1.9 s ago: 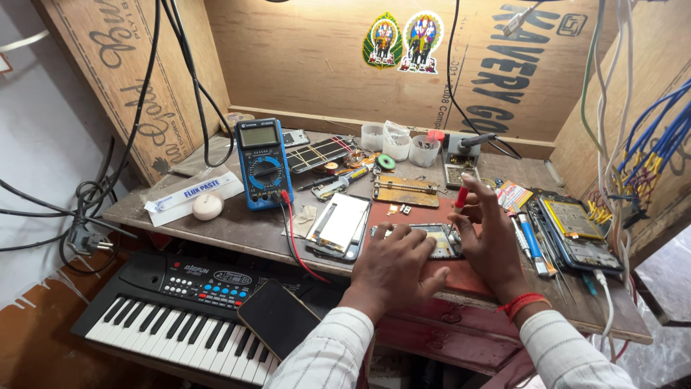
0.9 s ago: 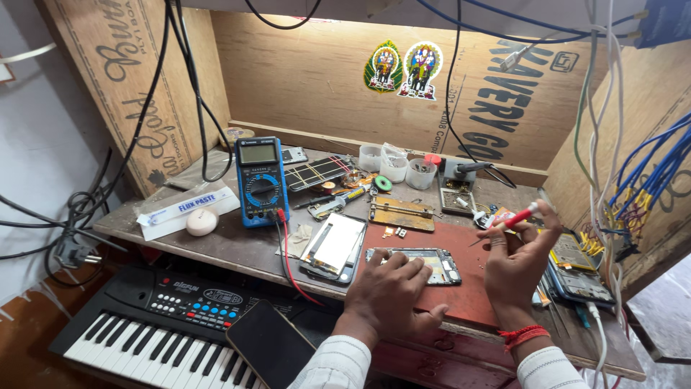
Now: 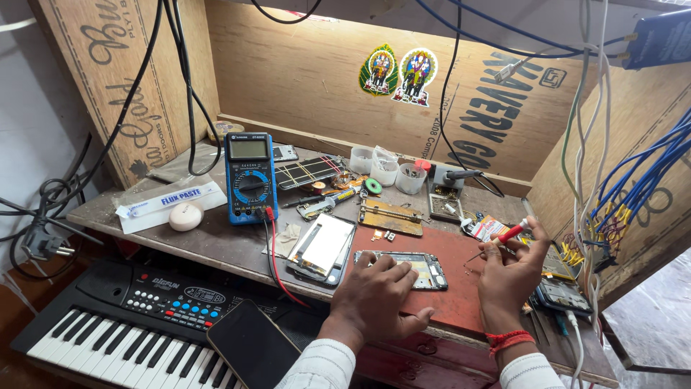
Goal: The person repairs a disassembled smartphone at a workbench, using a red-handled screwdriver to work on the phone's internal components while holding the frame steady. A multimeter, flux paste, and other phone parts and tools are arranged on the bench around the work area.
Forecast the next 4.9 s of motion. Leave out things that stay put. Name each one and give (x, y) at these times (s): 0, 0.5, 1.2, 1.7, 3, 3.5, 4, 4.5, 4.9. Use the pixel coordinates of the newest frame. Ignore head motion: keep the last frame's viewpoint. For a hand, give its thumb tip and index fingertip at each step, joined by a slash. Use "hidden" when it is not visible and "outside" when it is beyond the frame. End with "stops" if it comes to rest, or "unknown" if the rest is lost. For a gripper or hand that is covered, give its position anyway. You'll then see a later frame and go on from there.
red-handled screwdriver: (504, 238) (495, 240) (479, 243) (479, 242) (478, 241) (478, 241) (479, 241) (485, 240) (483, 238)
left hand: (429, 314)/(407, 277) (421, 317)/(405, 276) (392, 285)/(399, 273) (394, 286)/(401, 274) (393, 282)/(396, 271) (393, 283)/(395, 272) (393, 283)/(396, 273) (405, 306)/(394, 272) (409, 307)/(395, 266)
right hand: (489, 242)/(528, 219) (483, 246)/(519, 222) (465, 248)/(500, 227) (465, 247)/(507, 223) (466, 245)/(506, 223) (467, 245)/(503, 222) (468, 246)/(506, 222) (470, 246)/(510, 220) (471, 241)/(512, 217)

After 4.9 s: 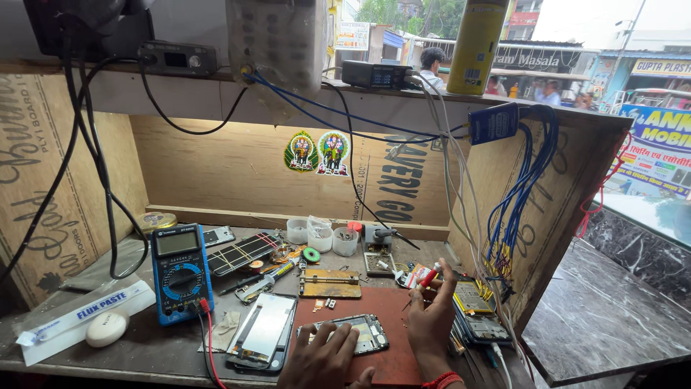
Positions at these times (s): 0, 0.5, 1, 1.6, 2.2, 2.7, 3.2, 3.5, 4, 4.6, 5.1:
red-handled screwdriver: (424, 283) (416, 283) (415, 282) (412, 281) (411, 279) (405, 270) (410, 278) (420, 277) (422, 277) (431, 280) (420, 280)
right hand: (415, 289)/(443, 259) (409, 289)/(433, 259) (407, 289)/(432, 258) (405, 286)/(429, 257) (402, 286)/(427, 254) (394, 278)/(422, 248) (400, 285)/(424, 254) (412, 280)/(436, 256) (417, 279)/(438, 254) (425, 281)/(445, 257) (414, 284)/(430, 255)

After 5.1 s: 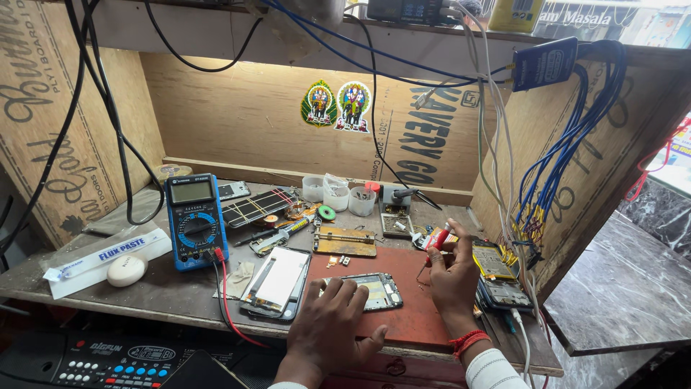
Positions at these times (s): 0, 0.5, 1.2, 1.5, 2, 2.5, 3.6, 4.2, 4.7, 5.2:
red-handled screwdriver: (437, 245) (441, 247) (443, 245) (441, 246) (442, 245) (443, 245) (445, 246) (451, 243) (484, 247) (479, 246)
left hand: (384, 331)/(360, 298) (385, 330)/(361, 297) (388, 329)/(363, 297) (389, 328)/(363, 297) (389, 328)/(364, 296) (389, 328)/(364, 296) (390, 328)/(365, 293) (391, 327)/(366, 293) (394, 328)/(370, 292) (397, 326)/(371, 297)
right hand: (431, 249)/(450, 220) (437, 247)/(457, 221) (437, 250)/(453, 221) (434, 249)/(452, 221) (434, 249)/(451, 220) (437, 250)/(453, 221) (438, 249)/(458, 220) (445, 246)/(466, 218) (474, 248)/(506, 225) (471, 248)/(496, 223)

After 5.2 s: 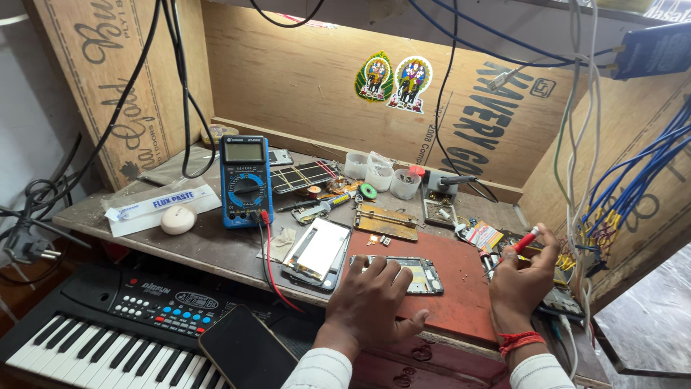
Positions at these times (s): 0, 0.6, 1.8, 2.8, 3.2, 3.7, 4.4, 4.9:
red-handled screwdriver: (517, 246) (520, 241) (480, 268) (467, 262) (468, 255) (472, 260) (486, 258) (510, 250)
left hand: (423, 313)/(399, 281) (427, 313)/(402, 280) (398, 311)/(376, 279) (379, 308)/(363, 274) (388, 311)/(368, 277) (402, 312)/(378, 283) (415, 314)/(389, 285) (417, 315)/(390, 286)
right hand: (508, 247)/(541, 225) (510, 240)/(549, 221) (482, 278)/(477, 253) (461, 276)/(469, 261) (467, 277)/(483, 261) (470, 284)/(488, 267) (479, 280)/(504, 274) (497, 269)/(531, 267)

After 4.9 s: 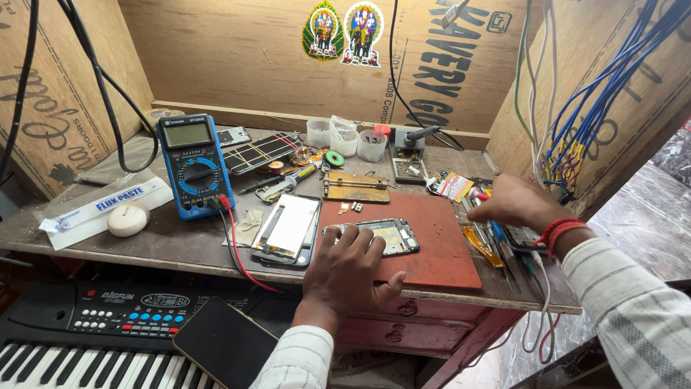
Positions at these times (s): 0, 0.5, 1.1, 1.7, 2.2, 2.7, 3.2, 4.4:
red-handled screwdriver: (483, 197) (473, 207) (468, 212) (460, 210) (465, 183) (477, 212) (480, 210) (485, 213)
left hand: (401, 274)/(371, 251) (402, 274)/(371, 251) (398, 275)/(369, 251) (386, 275)/(358, 254) (385, 275)/(362, 244) (398, 272)/(374, 243) stops
right hand: (472, 217)/(504, 210) (469, 228)/(490, 224) (461, 231)/(462, 227) (454, 222)/(460, 219) (462, 173)/(459, 180) (473, 201)/(472, 213) (480, 198)/(477, 211) (485, 200)/(480, 213)

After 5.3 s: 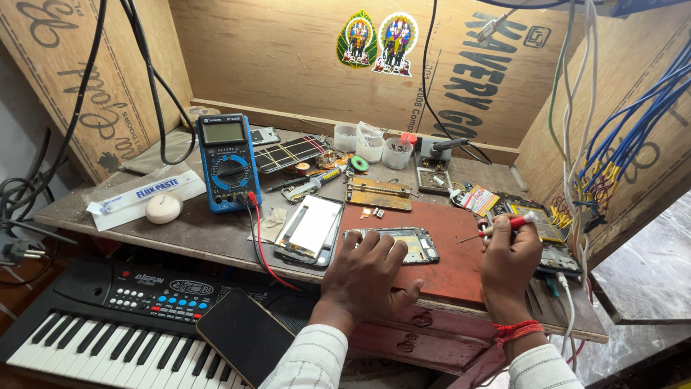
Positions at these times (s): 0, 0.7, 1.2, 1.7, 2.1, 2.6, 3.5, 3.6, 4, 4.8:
red-handled screwdriver: (504, 226) (477, 219) (480, 226) (478, 226) (474, 221) (465, 223) stops
right hand: (502, 215)/(495, 222) (473, 216)/(471, 217) (477, 217)/(476, 220) (475, 217)/(474, 221) (466, 215)/(466, 221) (460, 218)/(457, 220) stops

